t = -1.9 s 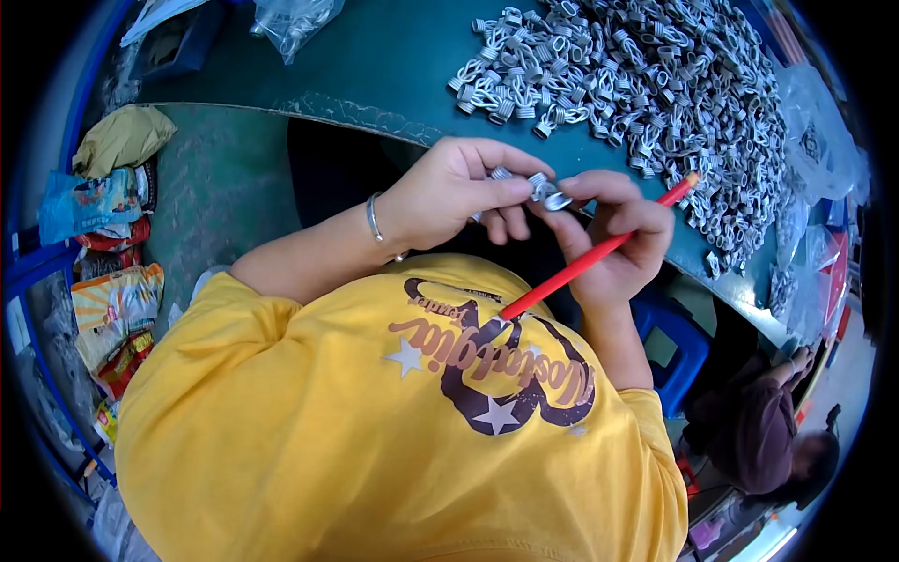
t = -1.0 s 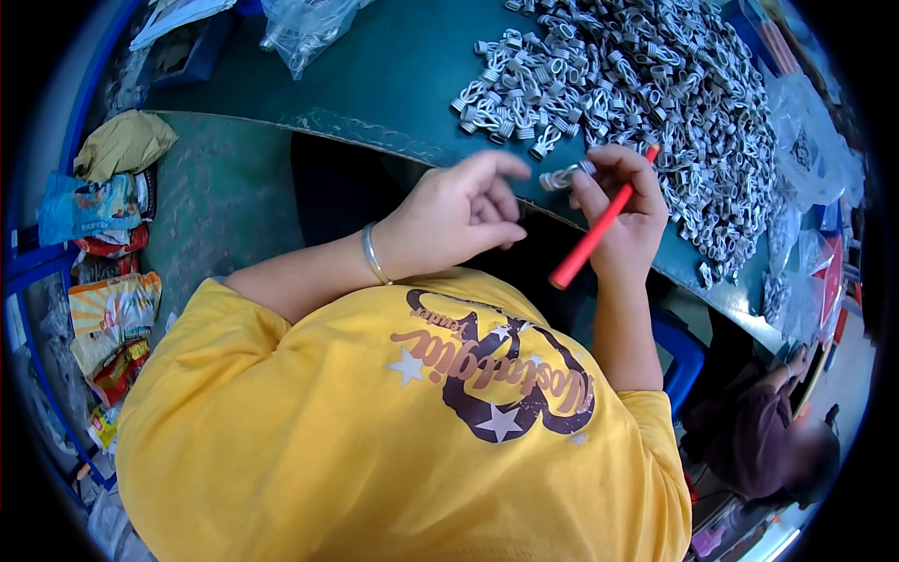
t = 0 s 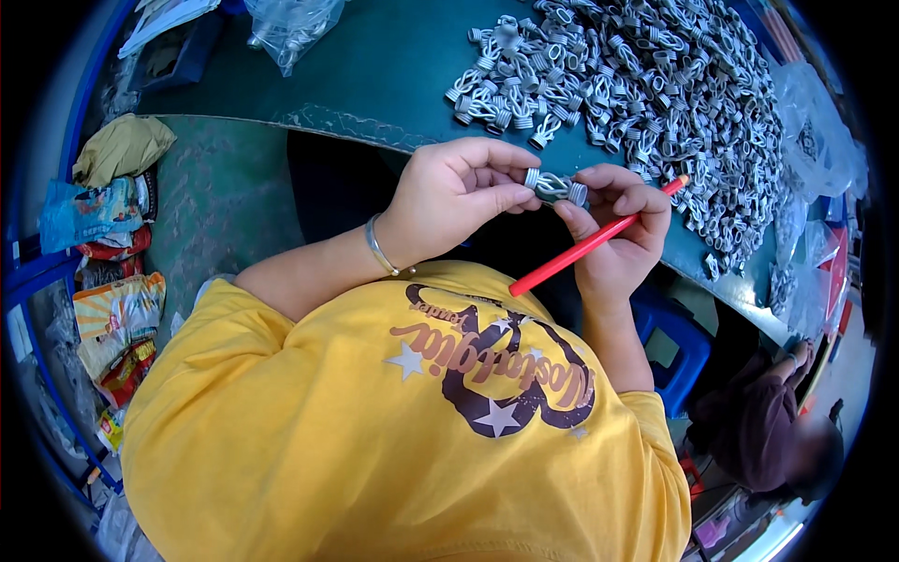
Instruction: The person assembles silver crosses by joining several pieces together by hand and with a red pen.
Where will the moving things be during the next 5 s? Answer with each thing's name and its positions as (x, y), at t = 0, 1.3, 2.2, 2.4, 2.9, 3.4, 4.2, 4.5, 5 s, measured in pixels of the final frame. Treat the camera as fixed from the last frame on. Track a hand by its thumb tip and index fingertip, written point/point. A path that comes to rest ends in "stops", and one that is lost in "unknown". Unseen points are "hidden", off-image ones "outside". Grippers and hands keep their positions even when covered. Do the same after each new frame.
red pen: (598, 237) (597, 238) (575, 230) (558, 166) (547, 157) (577, 212) (577, 239) (562, 151) (584, 209)
silver openwork metal piece: (555, 187) (485, 173) (461, 231) hidden hidden hidden hidden hidden hidden
silver openwork metal piece: (546, 129) (542, 172) (467, 222) hidden hidden hidden hidden hidden hidden
silver openwork metal piece: hidden hidden hidden hidden hidden (527, 150) (504, 188) (448, 147) (470, 148)
left hand: (523, 189)/(534, 162) (517, 185)/(525, 144) (479, 195)/(501, 209) (470, 181)/(487, 183) (475, 233)/(478, 232) (498, 149)/(503, 131) (494, 134)/(526, 160) (492, 155)/(482, 151) (510, 165)/(512, 137)
right hand: (560, 204)/(617, 200) (576, 178)/(599, 182) (543, 187)/(580, 202) (531, 145)/(562, 143) (532, 134)/(556, 127) (545, 176)/(584, 181) (537, 191)/(585, 207) (549, 130)/(562, 132) (551, 167)/(590, 175)

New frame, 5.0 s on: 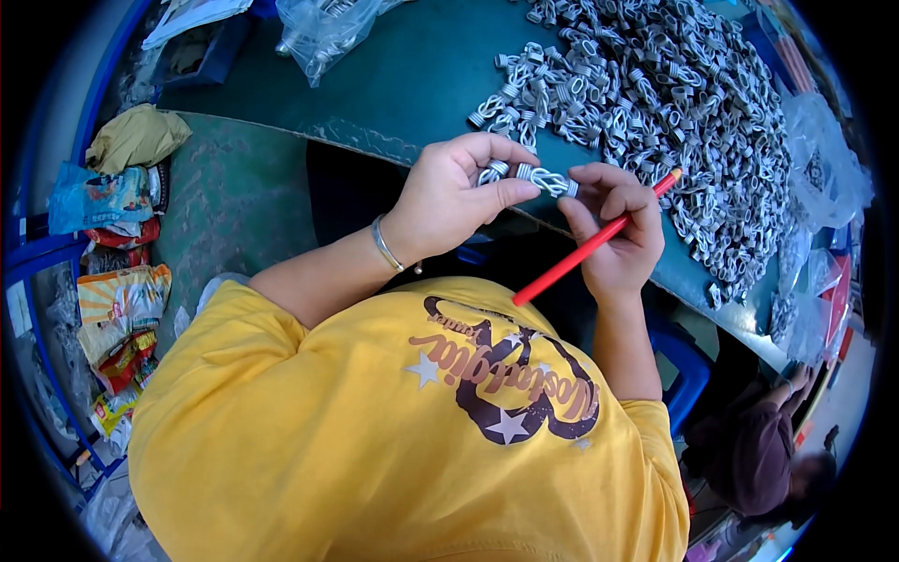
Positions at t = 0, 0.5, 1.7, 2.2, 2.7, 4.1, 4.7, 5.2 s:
red pen: (597, 239) (606, 251) (596, 231) (598, 227) (616, 259) (642, 267) (590, 126) (620, 173)
silver openwork metal piece: (548, 181) (564, 191) hidden hidden hidden hidden hidden hidden
silver openwork metal piece: hidden hidden (544, 166) (553, 177) (481, 190) (515, 170) hidden hidden
silver openwork metal piece: hidden hidden hidden hidden hidden (591, 191) (500, 133) (507, 125)
left hand: (529, 192)/(532, 164) (532, 199)/(536, 173) (488, 259)/(493, 261) (528, 182)/(536, 163) (500, 148)/(531, 170) (556, 182)/(566, 169) (534, 148)/(526, 140) (542, 136)/(541, 117)
right hand: (568, 197)/(605, 206) (577, 213)/(627, 221) (573, 177)/(600, 187) (561, 191)/(598, 204) (587, 227)/(620, 238) (604, 218)/(665, 227) (581, 116)/(589, 110) (584, 140)/(626, 145)

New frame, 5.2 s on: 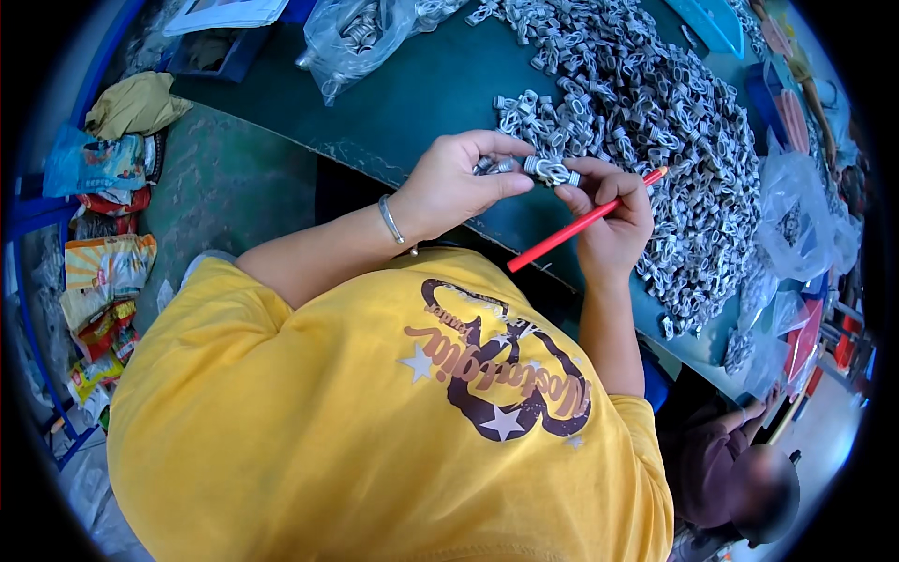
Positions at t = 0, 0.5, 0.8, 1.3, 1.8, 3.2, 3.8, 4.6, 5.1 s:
red pen: (587, 219) (587, 236) (590, 253) (571, 190) (586, 240) (572, 215) (604, 242) (597, 286) (604, 225)
silver openwork metal piece: (551, 171) (556, 189) (555, 196) (480, 153) (498, 162) hidden hidden hidden hidden
silver openwork metal piece: hidden hidden hidden hidden (552, 176) (502, 170) (500, 182) (509, 201) hidden
silver openwork metal piece: hidden hidden hidden hidden hidden hidden (561, 195) (568, 227) (411, 237)
left hand: (524, 180)/(527, 161) (537, 196)/(544, 171) (532, 193)/(543, 183) (516, 159)/(515, 161) (531, 179)/(537, 161) (531, 177)/(526, 176) (532, 205)/(537, 189) (542, 222)/(552, 208) (435, 223)/(445, 222)
right hand: (561, 186)/(597, 196) (564, 204)/(602, 212) (550, 214)/(606, 230) (553, 172)/(578, 174) (572, 195)/(597, 210) (576, 194)/(580, 190) (595, 207)/(614, 212) (563, 246)/(619, 265) (597, 205)/(614, 209)

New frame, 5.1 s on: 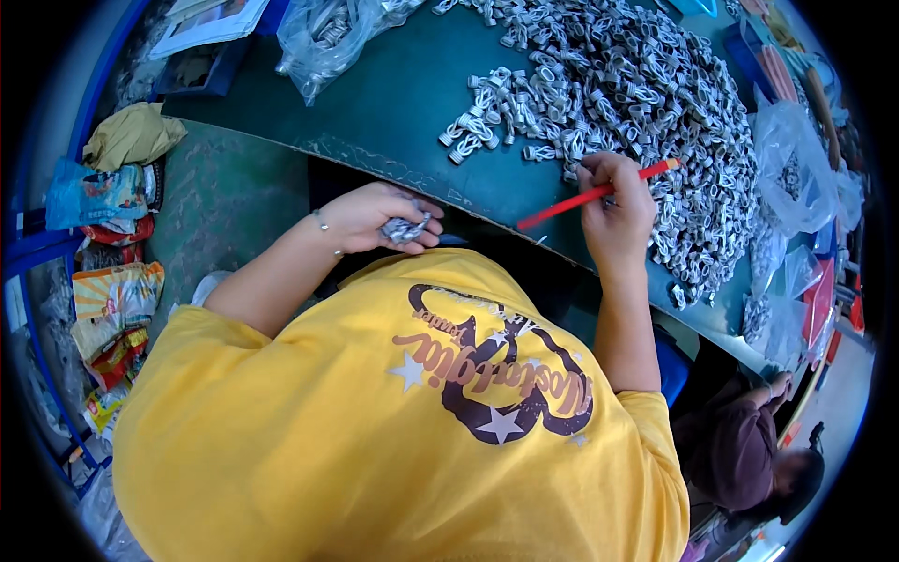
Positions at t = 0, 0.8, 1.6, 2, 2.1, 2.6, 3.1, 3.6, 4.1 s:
red pen: (597, 192) (593, 213) (582, 240) (571, 174) (569, 170) (585, 210) (577, 212) (569, 236) (569, 167)
silver openwork metal piece: hidden (545, 161) (539, 181) (483, 153) (487, 156) (499, 149) (495, 161) (483, 180) hidden
silver openwork metal piece: hidden hidden hidden hidden hidden (539, 157) (541, 171) (500, 187) (473, 149)
left hand: (427, 211)/(438, 212) (485, 200)/(495, 181) (518, 169)/(536, 163) (515, 166)/(515, 159) (519, 171)/(517, 163) (519, 164)/(526, 150) (520, 181)/(527, 155) (509, 156)/(527, 156) (505, 151)/(511, 150)
right hand: (587, 173)/(605, 173) (562, 180)/(603, 181) (539, 204)/(588, 217) (564, 154)/(581, 151) (562, 153)/(576, 148) (559, 171)/(591, 185) (549, 188)/(585, 189) (538, 183)/(581, 196) (548, 144)/(568, 151)

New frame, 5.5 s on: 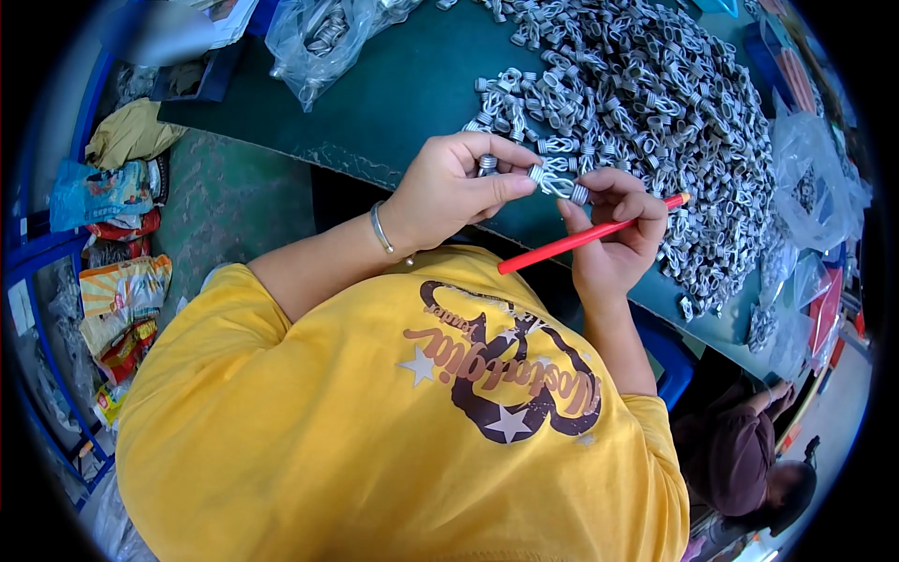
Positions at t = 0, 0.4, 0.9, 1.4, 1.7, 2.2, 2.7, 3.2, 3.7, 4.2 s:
red pen: (593, 233) (580, 256) (554, 175) (604, 238) (604, 236) (597, 237) (606, 238) (587, 215) (576, 278) (562, 286)
silver openwork metal piece: (559, 184) (496, 199) (475, 163) (489, 177) (483, 176) (486, 176) (446, 252) hidden hidden hidden
silver openwork metal piece: hidden hidden hidden (547, 189) (546, 192) (557, 187) (484, 249) hidden hidden hidden
silver openwork metal piece: hidden hidden hidden hidden hidden hidden (558, 173) (561, 177) (525, 225) (525, 231)
left hand: (528, 188)/(534, 168) (515, 169)/(535, 173) (506, 171)/(500, 173) (526, 193)/(534, 170) (524, 199)/(527, 172) (527, 197)/(530, 173) (483, 221)/(510, 237) (477, 197)/(483, 195) (505, 235)/(511, 207) (499, 224)/(512, 204)
right hand: (558, 205)/(612, 208) (554, 203)/(595, 216) (555, 167)/(560, 159) (577, 195)/(607, 203) (584, 191)/(604, 194) (566, 207)/(616, 209) (586, 196)/(611, 214) (570, 188)/(583, 197) (552, 239)/(587, 238) (532, 247)/(591, 266)

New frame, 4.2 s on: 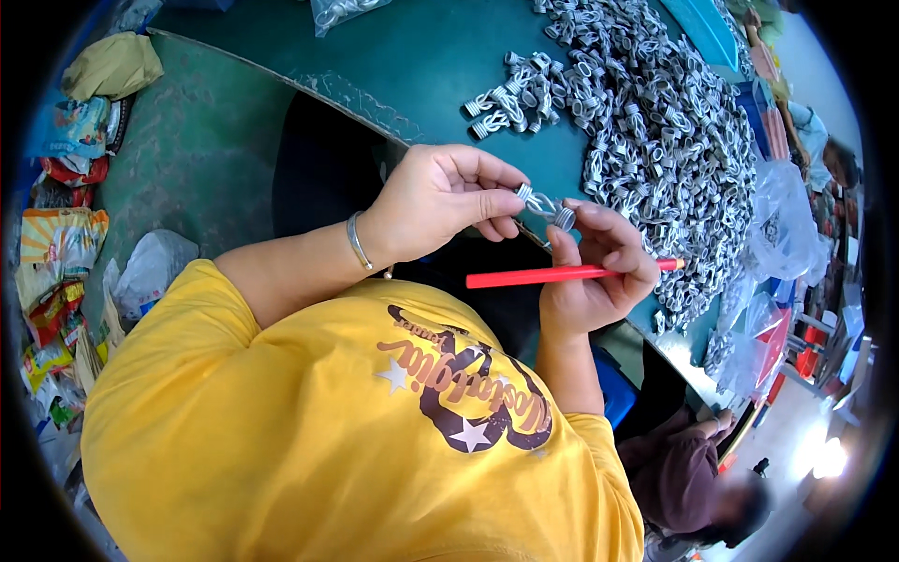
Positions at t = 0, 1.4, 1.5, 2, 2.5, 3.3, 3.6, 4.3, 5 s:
red pen: (575, 273) (567, 236) (568, 235) (573, 249) (549, 228) (567, 245) (581, 226) (573, 242) (571, 252)
silver openwork metal piece: (545, 207) (478, 173) (475, 169) (465, 157) (472, 183) (476, 184) (459, 153) (457, 145) (457, 162)
silver openwork metal piece: hidden (535, 188) (537, 182) (490, 173) (501, 186) (532, 194) (468, 166) (466, 154) (469, 169)
silver openwork metal piece: hidden hidden hidden hidden hidden hidden hidden (526, 171) (536, 188)
left hand: (512, 198)/(524, 181) (512, 198)/(526, 170) (511, 192)/(524, 163) (489, 141)/(521, 153) (495, 151)/(509, 164) (508, 166)/(516, 180) (479, 121)/(498, 120) (501, 178)/(504, 152) (503, 186)/(514, 164)
right hand: (546, 227)/(607, 253) (546, 198)/(581, 202) (546, 199)/(590, 207) (548, 187)/(587, 210) (506, 193)/(544, 205) (534, 195)/(578, 219) (575, 203)/(588, 205) (542, 198)/(583, 207) (545, 208)/(597, 220)

